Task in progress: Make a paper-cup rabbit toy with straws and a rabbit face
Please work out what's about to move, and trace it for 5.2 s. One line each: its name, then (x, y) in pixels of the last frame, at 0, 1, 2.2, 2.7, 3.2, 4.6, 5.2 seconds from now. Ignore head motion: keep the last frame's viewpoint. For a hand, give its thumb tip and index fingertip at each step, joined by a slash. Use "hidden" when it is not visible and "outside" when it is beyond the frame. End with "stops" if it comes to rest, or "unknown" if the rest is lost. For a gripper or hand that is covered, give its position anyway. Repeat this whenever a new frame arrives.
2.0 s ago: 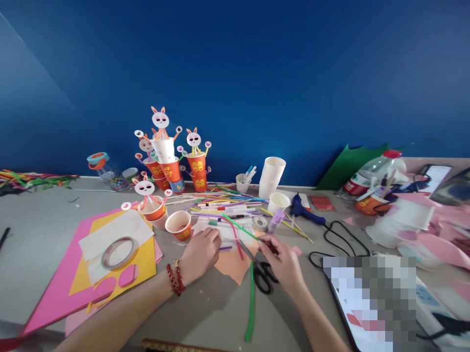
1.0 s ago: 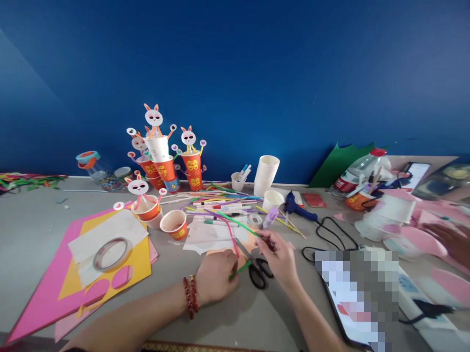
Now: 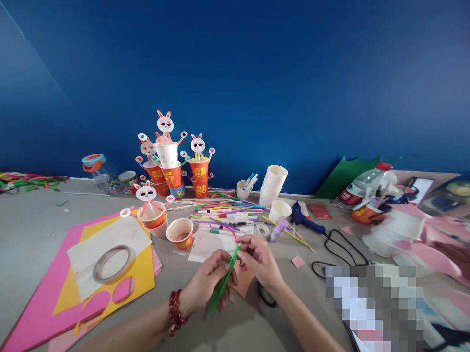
green straw: (224, 277) (212, 240) (215, 282) (207, 238) (238, 277) (232, 277) (235, 287)
green straw: (222, 283) (213, 240) (214, 285) (207, 241) (237, 278) (231, 279) (229, 283)
translucent white straw: hidden (230, 263) (231, 269) (203, 225) (244, 304) (228, 293) (225, 300)
left hand: (234, 263)/(233, 265) (213, 246)/(217, 249) (229, 259)/(227, 266) (205, 227)/(209, 221) (250, 264)/(255, 273) (244, 258)/(243, 263) (248, 263)/(247, 268)
right hand: (238, 250)/(237, 243) (249, 255)/(245, 258) (247, 257)/(248, 264) (232, 263)/(235, 273) (248, 246)/(249, 250) (244, 251)/(242, 251) (243, 252)/(245, 254)

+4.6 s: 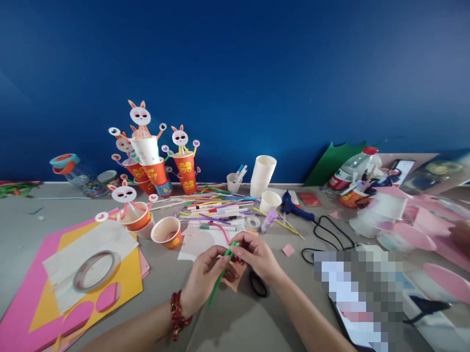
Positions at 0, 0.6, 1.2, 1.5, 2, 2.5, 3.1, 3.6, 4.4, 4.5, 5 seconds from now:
green straw: (220, 275) (223, 284) (224, 284) (224, 288) (225, 290) (224, 292) (226, 292) (226, 287) (228, 289) (225, 288) (228, 270)
green straw: (219, 277) (218, 280) (218, 281) (218, 284) (218, 287) (220, 291) (221, 288) (220, 284) (220, 288) (220, 288) (219, 270)
translucent white straw: (216, 291) (213, 299) (219, 298) (219, 303) (218, 304) (219, 309) (220, 305) (220, 300) (220, 308) (222, 305) (216, 290)
left hand: (232, 254)/(232, 258) (236, 259)/(236, 263) (236, 261)/(239, 265) (237, 259)/(237, 268) (237, 262)/(239, 267) (239, 263)/(238, 272) (240, 262)/(239, 271) (235, 257)/(238, 265) (240, 262)/(239, 267) (238, 259)/(240, 266) (241, 244)/(243, 250)
right hand: (231, 247)/(231, 246) (230, 248)/(234, 249) (230, 249)/(232, 247) (229, 248)/(235, 252) (228, 250)/(234, 253) (228, 252)/(237, 254) (231, 243)/(234, 254) (228, 251)/(232, 254) (227, 248)/(235, 257) (228, 247)/(235, 255) (232, 230)/(239, 238)

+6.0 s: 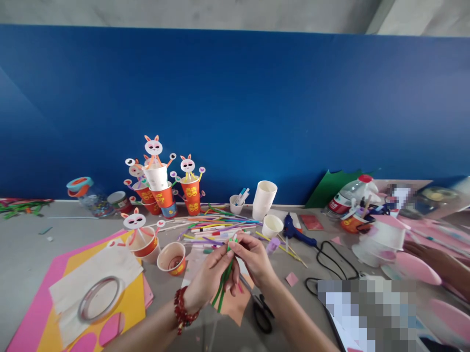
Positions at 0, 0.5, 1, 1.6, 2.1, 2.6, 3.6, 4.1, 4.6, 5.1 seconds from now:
green straw: (224, 283) (228, 281) (225, 284) (226, 288) (223, 287) (226, 282) (215, 275) (200, 261) (205, 265) (210, 278)
green straw: (220, 281) (222, 280) (220, 283) (220, 286) (218, 286) (221, 280) (208, 275) (195, 261) (200, 262) (207, 274)
translucent white straw: (220, 295) (220, 303) (218, 304) (220, 304) (215, 304) (219, 300) (211, 301) (196, 274) (201, 279) (204, 287)
small clear tape roll: hidden hidden hidden hidden hidden hidden (251, 244) (238, 264) (244, 264) (233, 268)
left hand: (236, 250)/(242, 256) (238, 251)/(244, 255) (238, 253)/(238, 263) (236, 253)/(238, 261) (236, 253)/(238, 261) (237, 252)/(239, 261) (220, 249)/(222, 255) (207, 247)/(211, 256) (212, 251)/(216, 265) (218, 261)/(223, 277)
right hand: (230, 242)/(234, 249) (230, 243)/(234, 248) (228, 244)/(235, 252) (228, 244)/(232, 254) (229, 244)/(230, 255) (231, 241)/(229, 251) (254, 255)/(247, 241) (244, 276)/(244, 256) (255, 259)/(249, 261) (236, 276)/(237, 271)

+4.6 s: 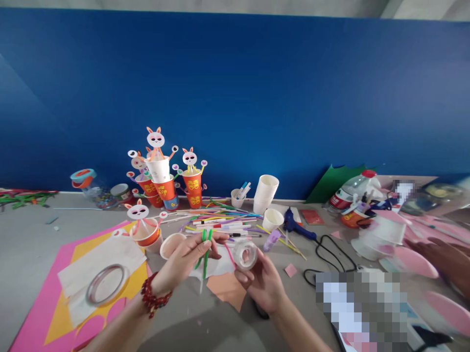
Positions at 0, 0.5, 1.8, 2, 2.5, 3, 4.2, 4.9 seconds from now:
green straw: (207, 253) (212, 265) (221, 251) (219, 250) (220, 252) (212, 249) (210, 266) (212, 271)
green straw: (202, 250) (208, 261) (219, 251) (217, 250) (218, 252) (209, 249) (207, 265) (209, 270)
translucent white straw: (203, 266) (206, 274) hidden hidden hidden (191, 293) (204, 291) (205, 295)
small clear tape roll: (245, 254) (234, 257) (238, 249) (236, 249) (234, 254) (231, 259) (247, 268) (247, 261)
left hand: (213, 240)/(218, 254) (219, 250)/(224, 265) (226, 256)/(228, 257) (228, 256)/(227, 257) (227, 256)/(226, 259) (223, 253)/(219, 258) (225, 247)/(226, 257) (226, 251)/(229, 259)
right hand: (256, 249)/(249, 251) (237, 264)/(237, 260) (233, 258)/(237, 258) (234, 258)/(235, 258) (229, 258)/(237, 257) (233, 262)/(231, 253) (246, 257)/(246, 264) (238, 251)/(237, 260)

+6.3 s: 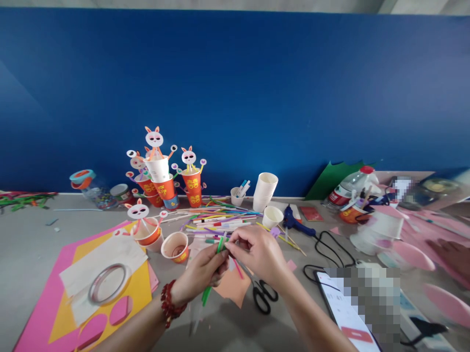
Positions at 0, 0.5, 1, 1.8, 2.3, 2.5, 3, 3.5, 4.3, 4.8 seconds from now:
left hand: (232, 248)/(226, 261) (232, 249)/(226, 261) (231, 248)/(226, 261) (230, 250)/(227, 262) (229, 252)/(228, 265) (228, 253)/(225, 268) (228, 255)/(227, 271) (231, 259)/(223, 274) (232, 259)/(234, 276) (233, 260)/(235, 276)
right hand: (230, 244)/(233, 249) (230, 243)/(233, 249) (229, 242)/(233, 247) (228, 241)/(232, 244) (227, 245)/(231, 245) (224, 248)/(228, 246) (221, 248)/(226, 236) (229, 257)/(222, 257) (224, 256)/(227, 254) (239, 252)/(239, 249)

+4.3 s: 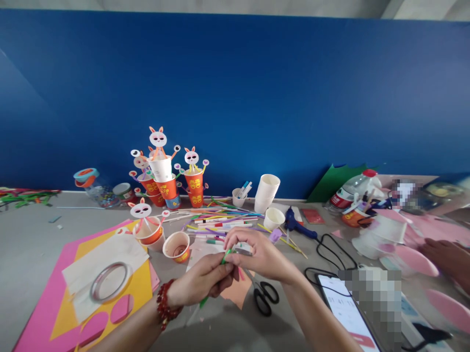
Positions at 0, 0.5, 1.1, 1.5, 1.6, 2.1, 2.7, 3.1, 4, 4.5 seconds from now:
green straw: (217, 273) (221, 271) (218, 275) (220, 271) (221, 271) (223, 269) (238, 275) (239, 276) (249, 291) (239, 275)
green straw: (216, 272) (218, 269) (217, 274) (219, 270) (219, 270) (221, 268) (236, 274) (238, 274) (248, 289) (235, 271)
translucent white straw: (201, 301) (203, 298) (202, 305) (203, 299) (203, 299) (207, 297) hidden hidden (184, 289) (243, 267)
small clear tape roll: (243, 248) (247, 256) (247, 254) (246, 267) (246, 268) (245, 269) (236, 263) (234, 252) (236, 245) (231, 240)
left hand: (234, 259)/(236, 277) (235, 260)/(237, 277) (235, 264)/(238, 279) (234, 261)/(236, 273) (233, 259)/(235, 274) (231, 259)/(235, 275) (234, 278)/(239, 288) (234, 280)/(236, 286) (239, 297)/(238, 299) (239, 276)/(240, 297)
right hand: (227, 256)/(230, 254) (242, 253)/(241, 250) (226, 256)/(237, 259) (229, 250)/(241, 255) (229, 250)/(241, 255) (233, 248)/(234, 248) (233, 255)/(245, 270) (229, 253)/(245, 258) (233, 239)/(246, 251) (226, 232)/(239, 244)

